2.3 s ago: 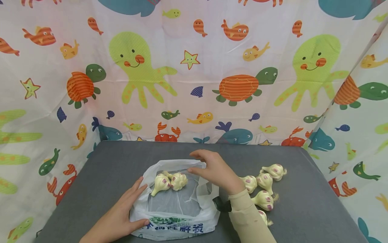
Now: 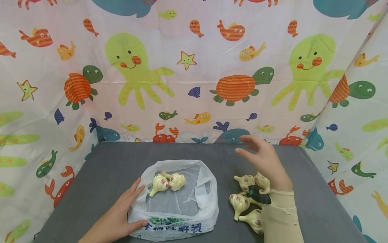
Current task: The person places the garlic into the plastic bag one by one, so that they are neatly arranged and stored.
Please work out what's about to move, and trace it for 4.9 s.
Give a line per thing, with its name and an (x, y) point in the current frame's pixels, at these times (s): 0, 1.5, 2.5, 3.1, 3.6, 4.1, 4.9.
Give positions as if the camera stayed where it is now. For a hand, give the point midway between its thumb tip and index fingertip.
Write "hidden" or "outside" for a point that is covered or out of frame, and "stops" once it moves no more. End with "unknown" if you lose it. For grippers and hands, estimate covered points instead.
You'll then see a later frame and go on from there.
right hand: (239, 144) (259, 145) (271, 151) (273, 154) (273, 159) (272, 162) (271, 165)

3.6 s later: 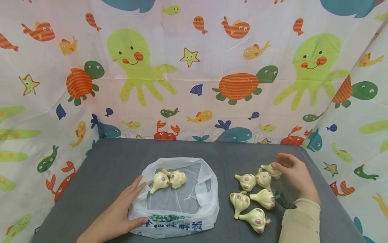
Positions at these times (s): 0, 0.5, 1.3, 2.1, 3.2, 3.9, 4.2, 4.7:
white garlic bulb with purple marks: (273, 170) (273, 169) (274, 169) (274, 166) (271, 159) (268, 156) (266, 155) (262, 153)
right hand: (275, 158) (273, 162) (272, 164) (273, 162) (270, 154) (266, 151) (264, 150) (260, 149)

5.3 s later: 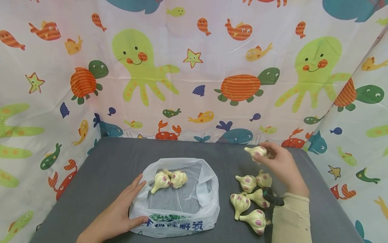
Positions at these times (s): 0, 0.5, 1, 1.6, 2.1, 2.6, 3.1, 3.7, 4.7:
white garlic bulb with purple marks: (258, 153) (256, 153) (253, 153) (251, 152) (244, 153) (237, 153) (230, 154) (224, 155) (210, 158)
right hand: (256, 150) (254, 149) (252, 149) (249, 149) (243, 150) (236, 151) (229, 152) (223, 153) (208, 158)

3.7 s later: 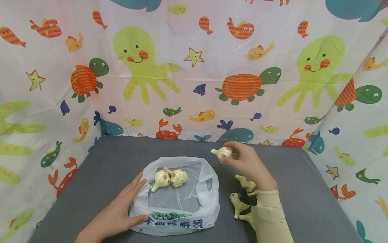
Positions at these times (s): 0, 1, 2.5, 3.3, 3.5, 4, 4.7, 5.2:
white garlic bulb with purple marks: (224, 154) (211, 158) (198, 164) (195, 168) (193, 170) (193, 172) stops
right hand: (223, 152) (209, 157) (196, 164) (194, 167) (192, 168) (191, 170) (189, 172) (189, 172)

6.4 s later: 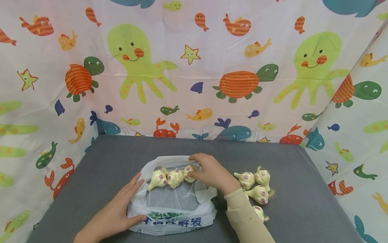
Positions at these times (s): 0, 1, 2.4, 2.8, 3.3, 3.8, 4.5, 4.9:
right hand: (190, 166) (207, 154) (230, 147) (236, 148) (244, 149) (251, 152) (255, 158) (257, 161)

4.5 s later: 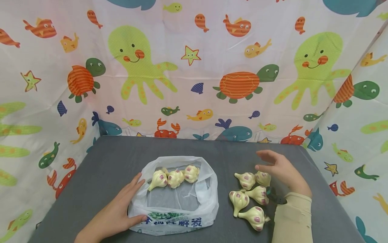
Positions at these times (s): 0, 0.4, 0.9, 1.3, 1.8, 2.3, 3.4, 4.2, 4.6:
white garlic bulb with purple marks: (263, 178) (263, 178) (263, 178) (263, 178) (263, 177) (264, 174) (262, 165) (254, 161) (250, 160)
right hand: (256, 159) (258, 162) (258, 167) (258, 169) (258, 169) (259, 165) (258, 157) (250, 154) (246, 153)

